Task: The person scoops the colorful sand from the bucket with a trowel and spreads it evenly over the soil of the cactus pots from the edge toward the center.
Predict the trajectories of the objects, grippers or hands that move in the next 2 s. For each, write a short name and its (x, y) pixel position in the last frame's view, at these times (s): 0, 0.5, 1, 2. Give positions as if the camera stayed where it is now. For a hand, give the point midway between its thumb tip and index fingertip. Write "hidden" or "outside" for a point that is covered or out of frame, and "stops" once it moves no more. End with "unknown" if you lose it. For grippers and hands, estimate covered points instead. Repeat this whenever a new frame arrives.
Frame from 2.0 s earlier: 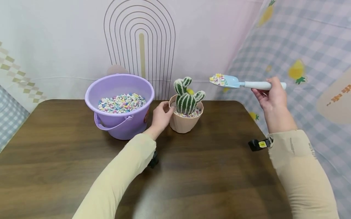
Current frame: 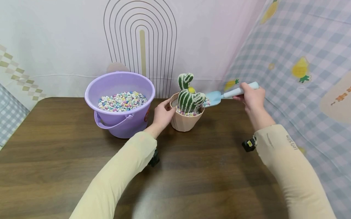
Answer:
light blue trowel: (224, 96) (225, 91) (227, 91) (213, 54)
left hand: (174, 102) (174, 102) (174, 103) (118, 67)
right hand: (243, 86) (242, 80) (244, 80) (240, 43)

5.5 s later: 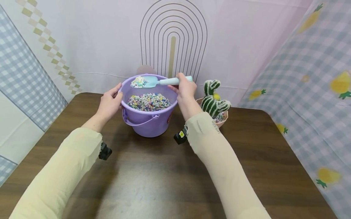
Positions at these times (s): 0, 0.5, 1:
light blue trowel: (160, 82) (170, 79) (193, 75)
left hand: (122, 87) (123, 87) (129, 76)
right hand: (180, 76) (192, 73) (216, 70)

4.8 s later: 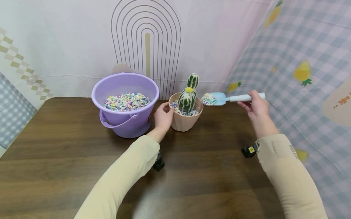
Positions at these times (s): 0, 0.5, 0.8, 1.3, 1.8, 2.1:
light blue trowel: (229, 99) (223, 97) (222, 96) (223, 91) (224, 90) (231, 82)
right hand: (250, 93) (242, 89) (240, 87) (241, 81) (241, 79) (253, 69)

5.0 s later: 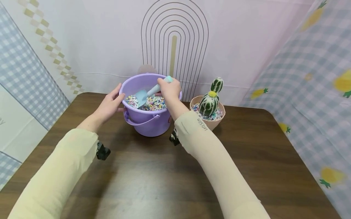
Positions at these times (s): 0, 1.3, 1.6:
light blue trowel: (150, 93) (159, 81) (164, 78)
right hand: (162, 82) (180, 75) (185, 72)

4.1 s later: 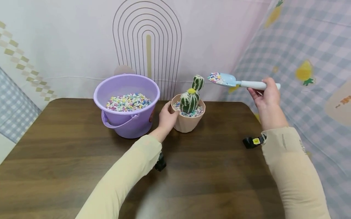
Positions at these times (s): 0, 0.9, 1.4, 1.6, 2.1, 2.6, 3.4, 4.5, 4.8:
light blue trowel: (240, 83) (243, 91) (240, 95) (235, 97) (227, 99) (226, 98) (227, 93) (229, 91) (238, 91)
right hand: (264, 80) (266, 88) (262, 91) (257, 92) (247, 92) (246, 90) (245, 84) (248, 80) (259, 75)

